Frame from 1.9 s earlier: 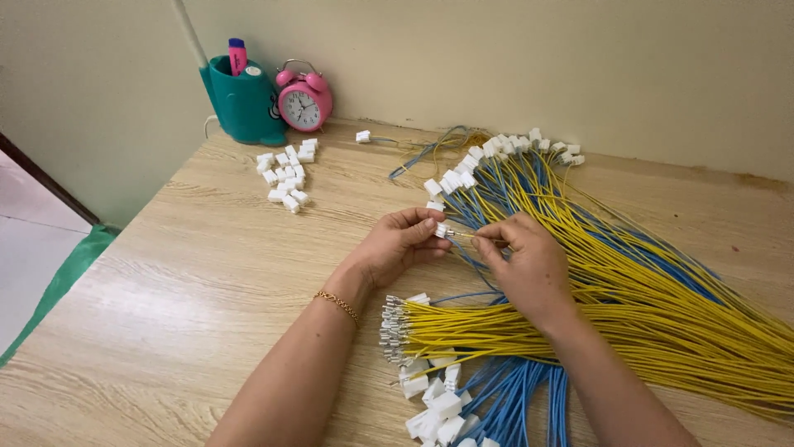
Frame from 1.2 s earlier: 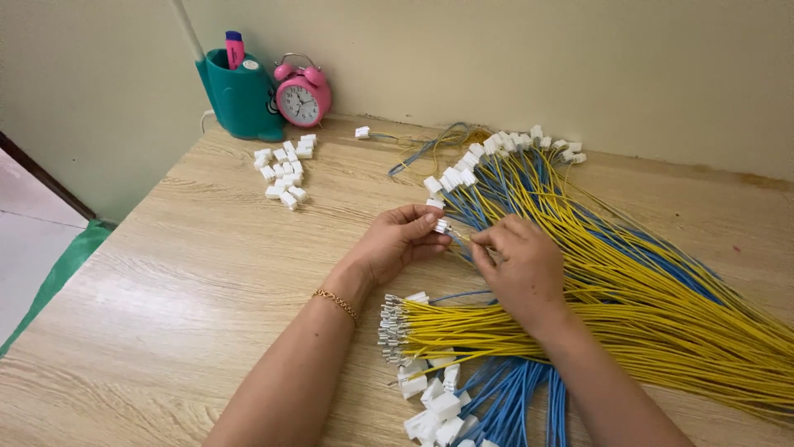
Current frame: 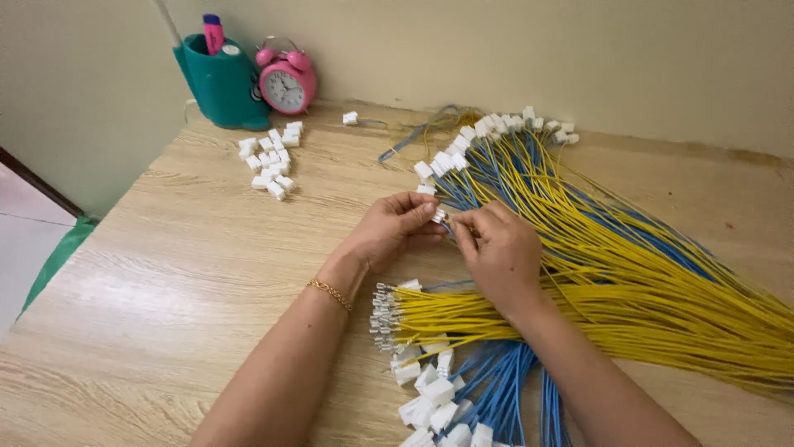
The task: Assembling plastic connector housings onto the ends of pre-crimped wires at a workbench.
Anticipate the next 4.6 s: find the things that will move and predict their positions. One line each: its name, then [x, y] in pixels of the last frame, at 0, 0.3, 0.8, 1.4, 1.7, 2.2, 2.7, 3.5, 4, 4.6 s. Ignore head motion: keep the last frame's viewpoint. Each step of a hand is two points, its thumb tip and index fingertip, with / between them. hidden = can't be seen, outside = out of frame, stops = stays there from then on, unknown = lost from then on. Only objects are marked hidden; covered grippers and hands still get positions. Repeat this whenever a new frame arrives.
white connector with blue wires: [409, 286] [409, 286] [409, 286] [409, 286] [426, 220] [429, 216] stops
yellow crimped wire: hidden hidden hidden hidden hidden hidden [419, 291] [454, 232] [465, 222] [467, 222]
left hand: [435, 207]/[437, 203] [432, 204]/[434, 200] [439, 206]/[440, 200] [430, 205]/[432, 189] [422, 188]/[435, 197] [434, 209]/[436, 201] [434, 209]/[436, 200] [426, 203]/[435, 198] stops
right hand: [458, 224]/[457, 220] [455, 224]/[459, 222] [457, 220]/[452, 220] [442, 284]/[444, 282] [459, 238]/[458, 239] [427, 288]/[429, 289] [423, 290]/[422, 293] [457, 236]/[455, 235] [467, 225]/[469, 226] [466, 223]/[468, 221]

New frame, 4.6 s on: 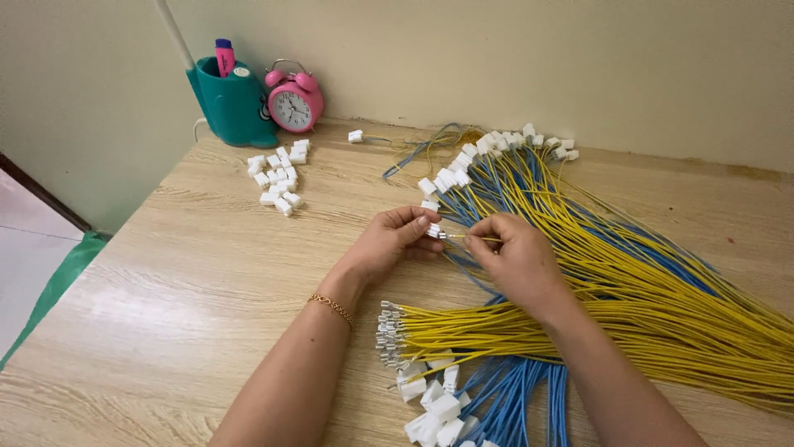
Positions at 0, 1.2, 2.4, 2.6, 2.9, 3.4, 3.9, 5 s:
bundle of yellow crimped wires: [519, 333] [519, 333] [519, 333] [515, 342] [521, 326] [533, 302] [586, 338] [613, 282]
bundle of blue wires with white connectors: [496, 395] [496, 395] [496, 395] [496, 395] [496, 395] [496, 395] [496, 395] [502, 347]
yellow crimped wire: [470, 237] [453, 239] hidden hidden hidden hidden hidden hidden
left hand: [429, 219]/[438, 219] [433, 219]/[438, 218] [436, 224]/[439, 215] [436, 222]/[439, 214] [436, 223]/[439, 215] [436, 223]/[438, 220] [442, 232]/[446, 230] outside
right hand: [469, 239]/[471, 237] [452, 240]/[457, 243] [436, 293]/[449, 306] [462, 373]/[437, 310] [464, 348]/[449, 320] [483, 323]/[471, 314] [516, 416]/[507, 400] [501, 261]/[505, 257]

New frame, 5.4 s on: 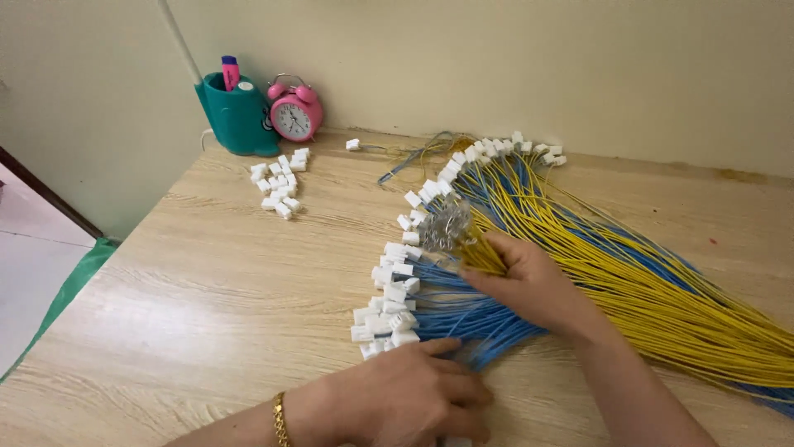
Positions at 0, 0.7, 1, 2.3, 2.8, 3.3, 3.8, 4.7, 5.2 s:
bundle of yellow crimped wires: [564, 279] [562, 298] [561, 287] [533, 332] [510, 336] stops
bundle of blue wires with white connectors: [459, 317] [441, 314] stops
left hand: outside/[476, 442] [431, 234]/[439, 251] [423, 233]/[434, 246] [411, 250]/[424, 245] [421, 252]/[430, 244] [418, 254]/[444, 241] [420, 219]/[435, 233] [416, 222]/[430, 220] [417, 220]/[429, 214]
right hand: [461, 275]/[459, 267] [474, 302]/[473, 295] [483, 288]/[489, 284] [448, 348]/[454, 356] [441, 263]/[436, 263] [445, 256]/[447, 259] [455, 234]/[452, 230] [445, 374]/[451, 369] [453, 385]/[453, 372]

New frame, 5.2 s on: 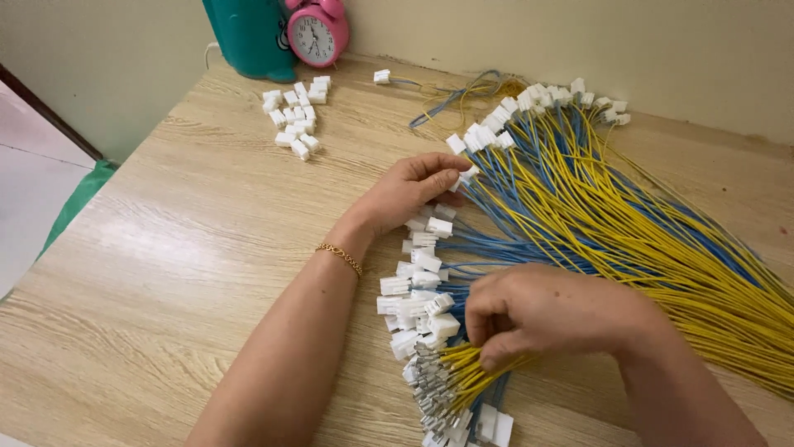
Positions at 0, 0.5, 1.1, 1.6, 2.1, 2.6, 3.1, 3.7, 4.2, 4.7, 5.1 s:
white connector with blue wires: [460, 181] [461, 182] [452, 187] [453, 185] [454, 183] [457, 185] [473, 173] [503, 156] stops
white connector with blue wires: hidden hidden hidden hidden hidden hidden hidden [440, 250] [442, 233] [463, 184] [462, 180]
yellow crimped wire: hidden [478, 350] [495, 192] [482, 198] [479, 196] [475, 193] [491, 183] hidden hidden hidden hidden
left hand: [457, 175]/[470, 169] [455, 177]/[465, 166] [454, 193]/[470, 180] [450, 190]/[468, 175] [452, 192]/[467, 176] [457, 192]/[465, 173] [467, 189]/[472, 161] [452, 180]/[468, 166] [460, 171]/[474, 173] [467, 186]/[472, 180] [463, 181]/[470, 173]
right hand: [487, 368]/[489, 354] [474, 351]/[484, 348] [497, 196]/[490, 196] [487, 202]/[481, 202] [484, 199]/[480, 204] [483, 194]/[477, 203] [493, 180]/[490, 181] [482, 229]/[474, 229] [473, 244]/[476, 246] [492, 212]/[485, 214] [485, 342]/[481, 343]

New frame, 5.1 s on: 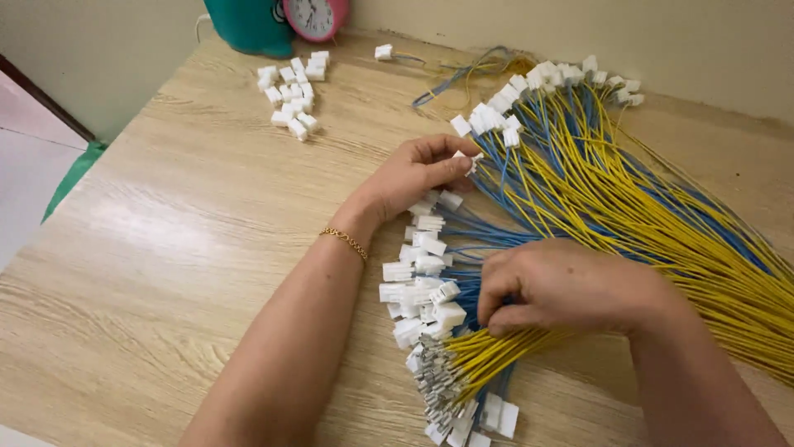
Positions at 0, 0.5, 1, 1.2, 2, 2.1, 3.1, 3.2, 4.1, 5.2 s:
yellow crimped wire: hidden [483, 332] [488, 234] [481, 243] [504, 183] [501, 181] [492, 180] [488, 181] [486, 175] hidden
right hand: [491, 331]/[486, 332] [476, 337]/[489, 331] [493, 220]/[485, 242] [479, 245]/[485, 255] [511, 180]/[502, 193] [509, 178]/[500, 188] [497, 176]/[491, 193] [494, 179]/[488, 190] [489, 170]/[485, 179] [474, 212]/[475, 212]

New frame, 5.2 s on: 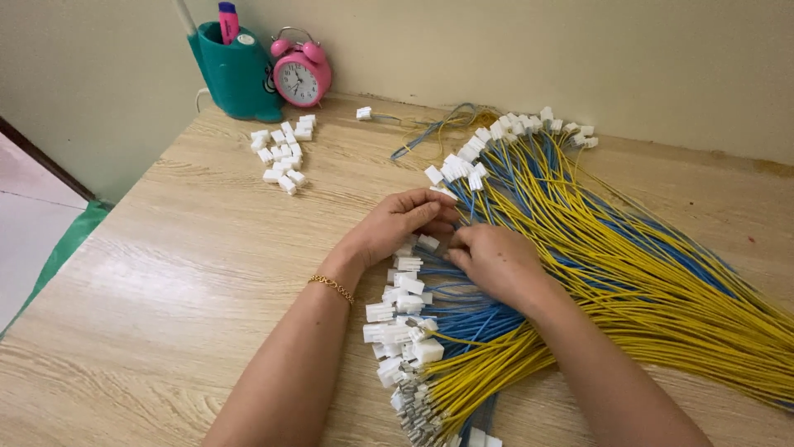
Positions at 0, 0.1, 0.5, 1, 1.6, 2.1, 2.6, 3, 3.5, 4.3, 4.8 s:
white connector with blue wires: [428, 243] [429, 243] [446, 224] [440, 219] [435, 216] [434, 217] [434, 217] [436, 219] [438, 217] stops
yellow crimped wire: hidden hidden hidden [437, 349] [470, 223] [468, 230] [464, 230] [460, 230] [454, 224] hidden hidden
yellow crimped wire: hidden hidden hidden hidden hidden [471, 291] [471, 291] [471, 291] [471, 291] [438, 278] [455, 245]
left hand: [438, 207]/[454, 202] [438, 207]/[455, 201] [448, 214]/[454, 211] [443, 227]/[449, 212] [437, 223]/[445, 201] [433, 224]/[441, 203] [435, 224]/[438, 202] [436, 225]/[441, 202] [437, 227]/[446, 209] [447, 217]/[451, 202] [440, 209]/[442, 193]
right hand: [448, 251]/[450, 251] [451, 252]/[453, 250] [464, 239]/[466, 236] [435, 353]/[451, 335] [476, 227]/[470, 229] [472, 232]/[468, 236] [470, 230]/[468, 237] [463, 232]/[461, 239] [456, 224]/[455, 229] [440, 280]/[444, 282] [438, 258]/[443, 248]

